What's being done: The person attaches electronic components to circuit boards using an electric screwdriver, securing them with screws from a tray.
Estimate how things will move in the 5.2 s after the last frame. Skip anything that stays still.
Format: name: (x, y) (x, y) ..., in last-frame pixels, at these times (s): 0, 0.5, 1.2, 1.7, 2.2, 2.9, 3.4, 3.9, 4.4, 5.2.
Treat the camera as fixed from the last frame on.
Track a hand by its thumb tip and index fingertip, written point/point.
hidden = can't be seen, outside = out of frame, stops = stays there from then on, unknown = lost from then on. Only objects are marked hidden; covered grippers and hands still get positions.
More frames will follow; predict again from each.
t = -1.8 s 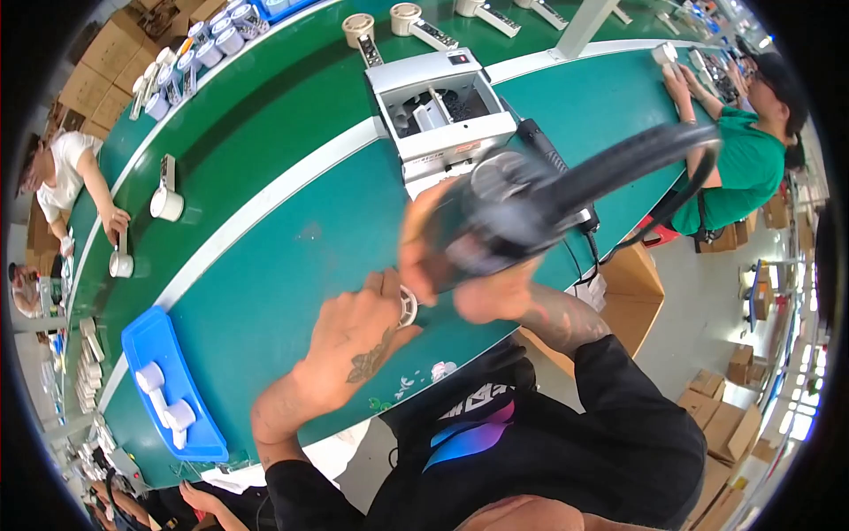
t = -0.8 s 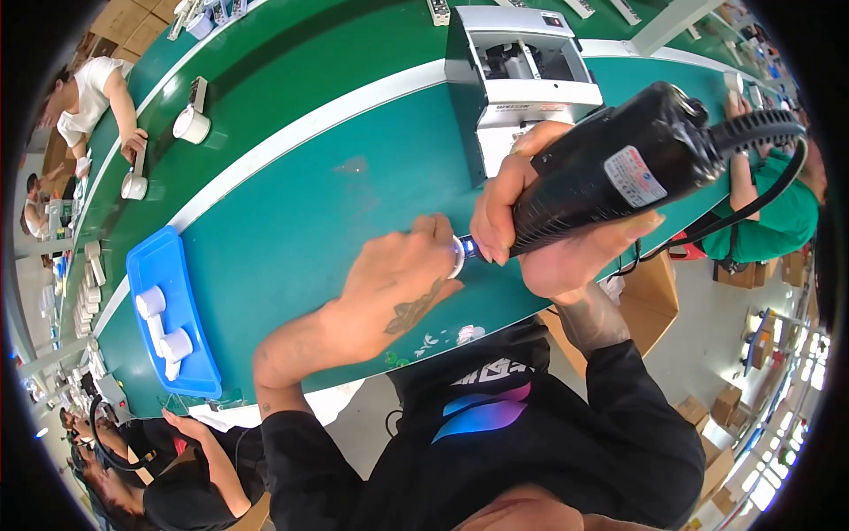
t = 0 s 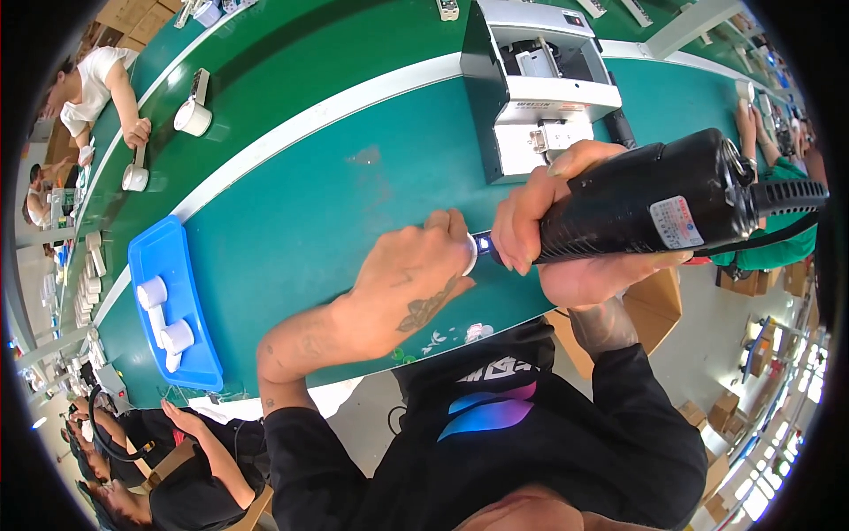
black electric screwdriver: (634, 202) (619, 230) (656, 223) (653, 272) (745, 242) (693, 150) (661, 151) (665, 180) (694, 93) (671, 228)
white handheld fan with circuit board: (479, 247) (475, 250) (311, 8) (287, 14) stops
white handheld fan with circuit board: (448, 8) (448, 8) (448, 8) outside (438, 84) (481, 236) (494, 233) stops
left hand: (458, 282)/(444, 242) (460, 284)/(441, 242) (317, 5)/(293, 28) outside (321, 152)/(314, 106) (483, 255)/(464, 214) (488, 251)/(479, 221) (487, 251)/(473, 227) (485, 252)/(473, 227) (489, 251)/(471, 236)
right hand: (707, 264)/(545, 150) (676, 282)/(520, 190) (697, 235)/(633, 189) (680, 300)/(627, 222) (776, 298)/(725, 196) (754, 217)/(639, 93) (712, 208)/(602, 109) (714, 244)/(598, 138) (757, 154)/(624, 56) (705, 295)/(601, 178)

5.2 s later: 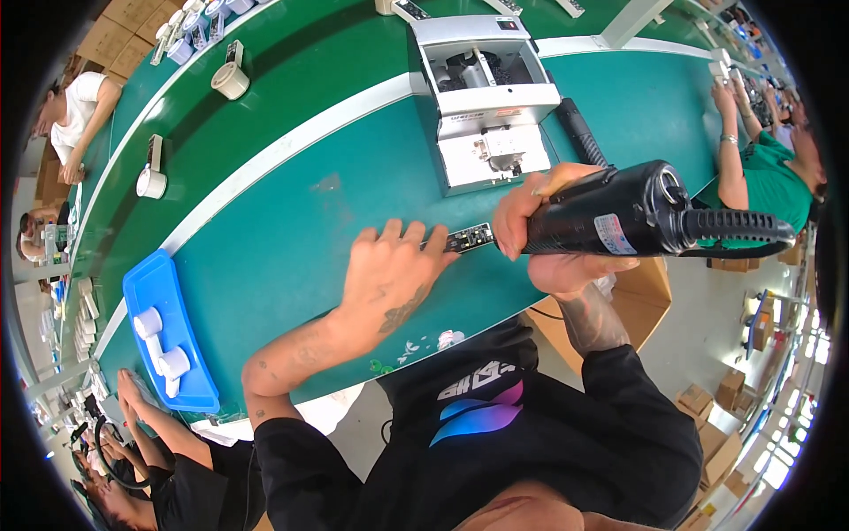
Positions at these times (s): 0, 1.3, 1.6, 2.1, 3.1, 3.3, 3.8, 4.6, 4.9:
black electric screwdriver: (604, 215) (496, 141) (497, 160) (645, 80) (592, 175) (702, 182) (635, 72) (682, 197) (725, 103)
white handheld fan with circuit board: (454, 242) (432, 259) (433, 262) (450, 251) (437, 259) stops
left hand: (448, 260)/(428, 248) (421, 288)/(403, 234) (421, 287)/(408, 238) (432, 285)/(423, 236) (430, 288)/(421, 243) (431, 286)/(424, 236) (424, 287)/(425, 235) stops
right hand: (648, 276)/(531, 178) (584, 188)/(423, 131) (570, 232)/(415, 157) (743, 143)/(585, 18) (692, 251)/(509, 126) (748, 286)/(677, 107) (755, 133)/(593, 31) (754, 290)/(664, 149) (782, 240)/(675, 63)

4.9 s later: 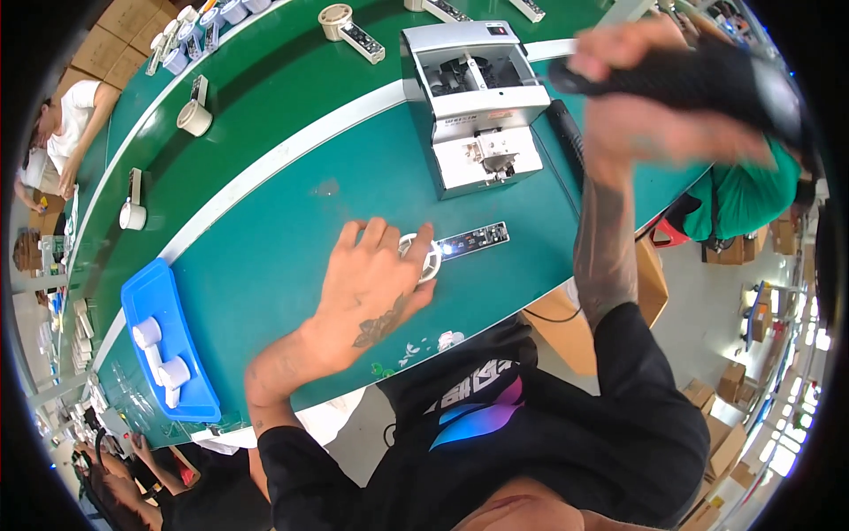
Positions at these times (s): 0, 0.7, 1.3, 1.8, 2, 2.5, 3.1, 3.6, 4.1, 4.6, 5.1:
black electric screwdriver: (683, 82) (601, 102) (530, 170) (558, 270) (651, 250) (582, 245) (679, 172) (600, 80) (579, 129) (591, 149) (590, 157)
white handheld fan with circuit board: (442, 250) (443, 251) (430, 260) (424, 265) (354, 231) (255, 77) (236, 83) stops
white handheld fan with circuit board: (346, 29) (346, 29) (346, 29) (346, 29) (346, 29) (346, 29) (360, 161) (443, 260) (426, 252) (422, 244) (419, 236)
left hand: (424, 280)/(423, 232) (426, 284)/(424, 233) (424, 286)/(422, 236) (416, 285)/(416, 241) (341, 267)/(331, 223) (257, 61)/(237, 67) (310, 191)/(320, 152) (420, 270)/(399, 251) stops
right hand: (754, 196)/(636, 55) (687, 142)/(532, 61) (612, 219)/(450, 152) (534, 293)/(470, 229) (710, 282)/(660, 203) (612, 259)/(542, 194) (731, 215)/(633, 122) (670, 117)/(541, 51) (643, 159)/(530, 99) (662, 178)/(543, 110) (666, 197)/(541, 124)

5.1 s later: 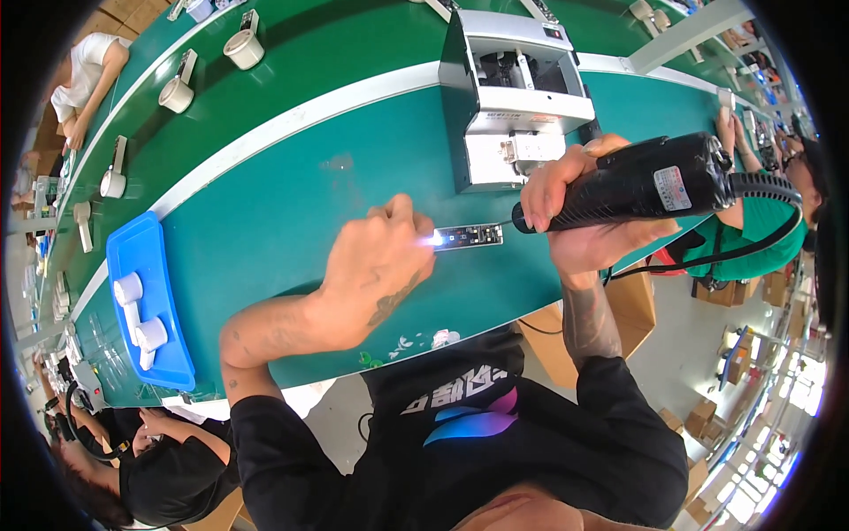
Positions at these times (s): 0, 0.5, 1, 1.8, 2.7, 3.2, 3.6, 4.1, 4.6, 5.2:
black electric screwdriver: (626, 183) (621, 170) (695, 168) (619, 181) (631, 208) (664, 210) (634, 106) (550, 122) (537, 133) (694, 147)
left hand: (417, 260)/(398, 238) (412, 258)/(395, 237) (414, 261)/(396, 237) (410, 261)/(393, 236) (407, 263)/(390, 242) (419, 267)/(399, 239) (417, 285)/(409, 223) (408, 274)/(402, 232) (402, 276)/(396, 236) (415, 282)/(416, 221)
right hand: (692, 240)/(582, 138) (685, 223)/(579, 132) (756, 243)/(674, 89) (689, 228)/(575, 127) (692, 269)/(590, 161) (731, 283)/(665, 152) (713, 151)/(586, 58) (637, 161)/(477, 89) (612, 185)/(450, 113) (771, 226)/(666, 69)

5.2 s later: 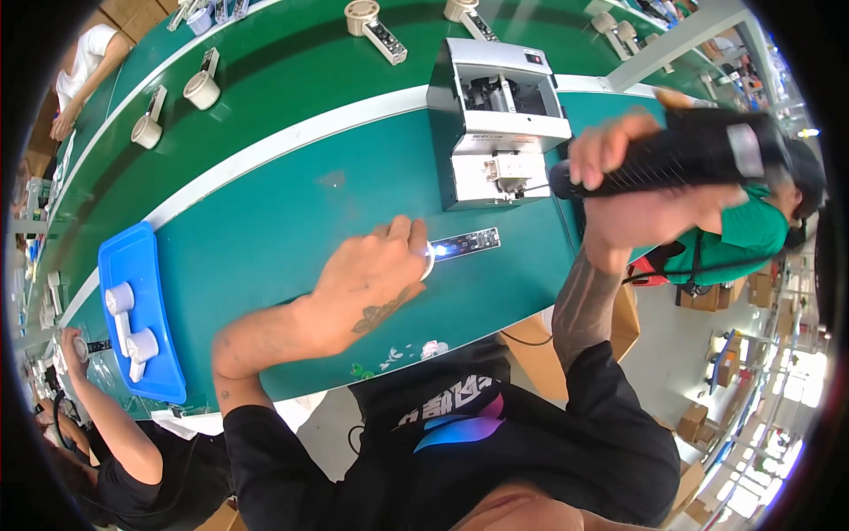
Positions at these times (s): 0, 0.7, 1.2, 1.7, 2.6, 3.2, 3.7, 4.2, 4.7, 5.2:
black electric screwdriver: (670, 157) (556, 166) (547, 170) (535, 278) (590, 161) (668, 171) (640, 142) (623, 171) (606, 198) (604, 198)
white handheld fan with circuit board: (440, 250) (433, 252) (435, 254) (415, 255) (249, 51) stops
white handheld fan with circuit board: (371, 27) (371, 27) (371, 27) (371, 27) (371, 27) (417, 234) (444, 267) (436, 252) (433, 250) (439, 244)
left hand: (412, 288)/(413, 230) (408, 281)/(402, 245) (414, 285)/(411, 238) (408, 286)/(412, 248) (318, 24)/outside (329, 242)/(348, 196) (411, 283)/(397, 258) (406, 277)/(392, 256) stops
right hand: (746, 225)/(644, 86) (640, 200)/(494, 127) (625, 206)/(487, 140) (471, 336)/(445, 245) (633, 151)/(577, 126) (709, 205)/(641, 123) (674, 174)/(608, 98) unknown

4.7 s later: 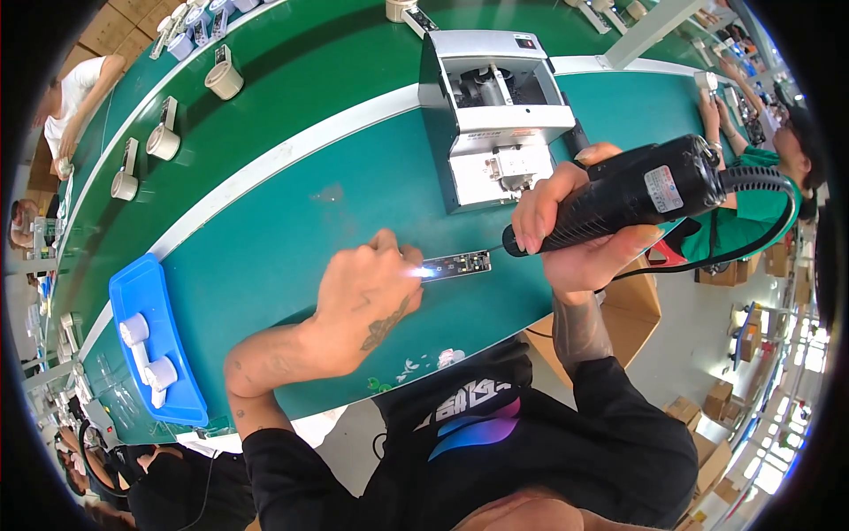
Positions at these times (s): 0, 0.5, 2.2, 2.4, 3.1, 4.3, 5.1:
black electric screwdriver: (617, 196) (615, 197) (616, 178) (590, 187) (550, 158) (638, 242) (651, 150)
white handheld fan with circuit board: (432, 269) (433, 266) (425, 259) (433, 257) (432, 256) (439, 255) (452, 252)
left hand: (413, 292)/(395, 271) (413, 293)/(395, 268) (416, 274)/(387, 215) (422, 269)/(395, 210) (425, 270)/(402, 212) (432, 270)/(411, 212) (446, 268)/(421, 204)
right hand: (673, 243)/(574, 145) (646, 253)/(552, 162) (734, 292)/(633, 198) (722, 279)/(630, 205) (706, 141)/(597, 83) (666, 311)/(597, 183) (718, 208)/(575, 82)

